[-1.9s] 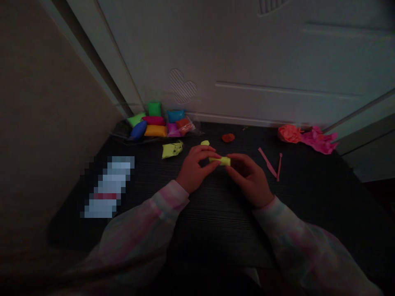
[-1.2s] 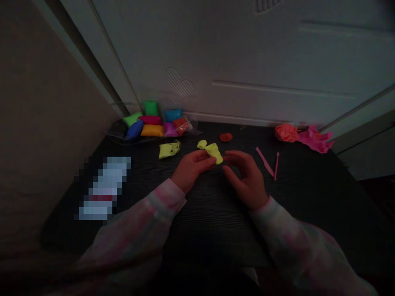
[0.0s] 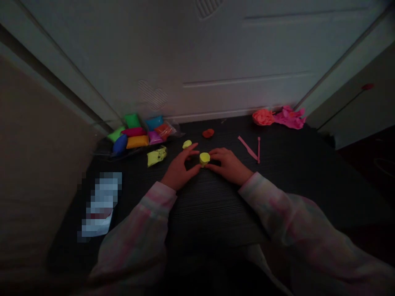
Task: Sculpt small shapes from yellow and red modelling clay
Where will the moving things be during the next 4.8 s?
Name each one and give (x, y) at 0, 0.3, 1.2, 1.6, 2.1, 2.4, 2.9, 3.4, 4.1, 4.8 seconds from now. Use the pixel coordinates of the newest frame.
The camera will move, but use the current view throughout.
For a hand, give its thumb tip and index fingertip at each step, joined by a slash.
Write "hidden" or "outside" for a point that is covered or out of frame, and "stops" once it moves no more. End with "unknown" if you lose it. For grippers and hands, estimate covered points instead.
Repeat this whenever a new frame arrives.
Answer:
left hand: (202, 168)/(201, 147) (202, 164)/(201, 159) (198, 158)/(201, 156) (197, 158)/(199, 158) (196, 157)/(198, 157) (193, 155)/(196, 156) (196, 156)/(196, 155) (197, 157)/(198, 157) (201, 161)/(201, 157) (201, 160)/(204, 161)
right hand: (205, 167)/(204, 164) (205, 164)/(204, 161) (207, 161)/(207, 152) (207, 159)/(207, 153) (208, 158)/(209, 153) (208, 159)/(209, 153) (208, 161)/(209, 153) (209, 162)/(208, 154) (208, 161)/(211, 149) (206, 167)/(207, 149)

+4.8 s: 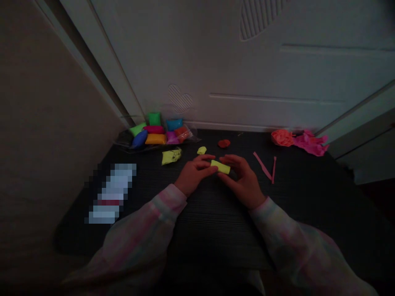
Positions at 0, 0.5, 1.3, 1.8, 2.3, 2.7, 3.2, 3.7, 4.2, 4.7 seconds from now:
left hand: (217, 168)/(219, 170) (218, 169)/(220, 172) (213, 163)/(216, 164) (214, 163)/(215, 165) (213, 162)/(214, 164) (211, 159)/(214, 163) (213, 162)/(213, 166) (212, 161)/(214, 164) (209, 158)/(212, 161) (212, 161)/(214, 164)
right hand: (220, 176)/(224, 158) (220, 176)/(223, 159) (222, 175)/(221, 165) (221, 176)/(217, 169) (220, 177)/(215, 171) (223, 176)/(215, 172) (221, 173)/(221, 166) (221, 174)/(221, 166) stops

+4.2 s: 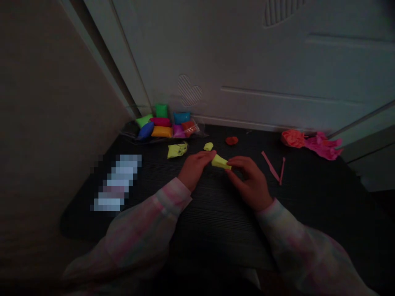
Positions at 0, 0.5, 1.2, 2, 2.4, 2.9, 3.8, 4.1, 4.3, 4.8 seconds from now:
hollow yellow clay tube: (221, 162) (223, 163) (220, 159) (259, 107) hidden hidden hidden hidden hidden hidden
left hand: (216, 154)/(219, 157) (220, 157)/(221, 161) (220, 163)/(222, 163) (262, 109)/(256, 117) unknown
right hand: (228, 172)/(227, 166) (230, 171)/(227, 166) (228, 164)/(226, 160) (285, 105)/(264, 116) unknown

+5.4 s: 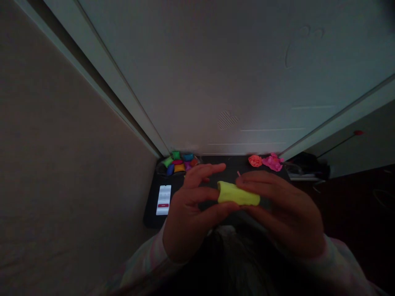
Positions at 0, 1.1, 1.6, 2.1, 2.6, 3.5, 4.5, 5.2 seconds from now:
hollow yellow clay tube: (238, 195) (235, 195) (234, 193) (232, 193) (232, 192) (232, 196) (234, 193) (240, 203)
left hand: (235, 206)/(235, 204) (227, 210)/(231, 208) (221, 206)/(224, 204) (221, 205)/(222, 197) (216, 199)/(219, 193) (217, 205)/(222, 203) (225, 207)/(219, 193) (226, 220)/(233, 217)
right hand: (243, 204)/(236, 190) (239, 209)/(234, 189) (239, 207)/(238, 190) (236, 206)/(237, 189) (236, 210)/(238, 192) (235, 210)/(237, 191) (242, 207)/(252, 202) (243, 211)/(256, 207)

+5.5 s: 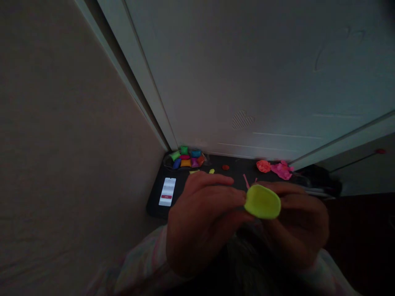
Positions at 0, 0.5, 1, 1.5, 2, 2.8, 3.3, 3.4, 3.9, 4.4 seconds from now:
hollow yellow clay tube: (262, 201) (260, 201) (253, 195) (243, 194) (239, 193) (243, 196) (243, 197) (243, 197) (244, 195) (244, 194)
left hand: (249, 217)/(256, 206) (242, 215)/(255, 211) (235, 210)/(242, 203) (231, 201)/(232, 190) (230, 201)/(234, 191) (232, 205)/(236, 196) (234, 208)/(238, 199) (235, 207)/(239, 201) (232, 205)/(236, 195) (229, 203)/(235, 199)
right hand: (261, 210)/(281, 206) (257, 209)/(275, 205) (256, 209)/(279, 192) (252, 204)/(250, 195) (250, 205)/(248, 194) (248, 208)/(245, 192) (249, 210)/(247, 193) (248, 209)/(247, 192) (251, 207)/(249, 190) (251, 207)/(250, 190)

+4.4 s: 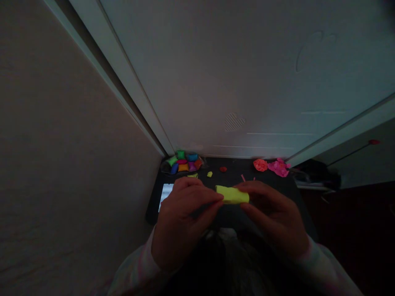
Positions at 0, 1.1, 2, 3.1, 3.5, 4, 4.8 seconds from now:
left hand: (219, 205)/(223, 201) (225, 204)/(230, 199) (232, 206)/(238, 203) (222, 208)/(227, 204) (221, 207)/(226, 201) stops
right hand: (241, 207)/(238, 191) (238, 211)/(235, 195) (235, 214)/(232, 198) (245, 206)/(242, 193) (245, 205)/(240, 194) (245, 203)/(240, 193) (237, 209)/(238, 194)

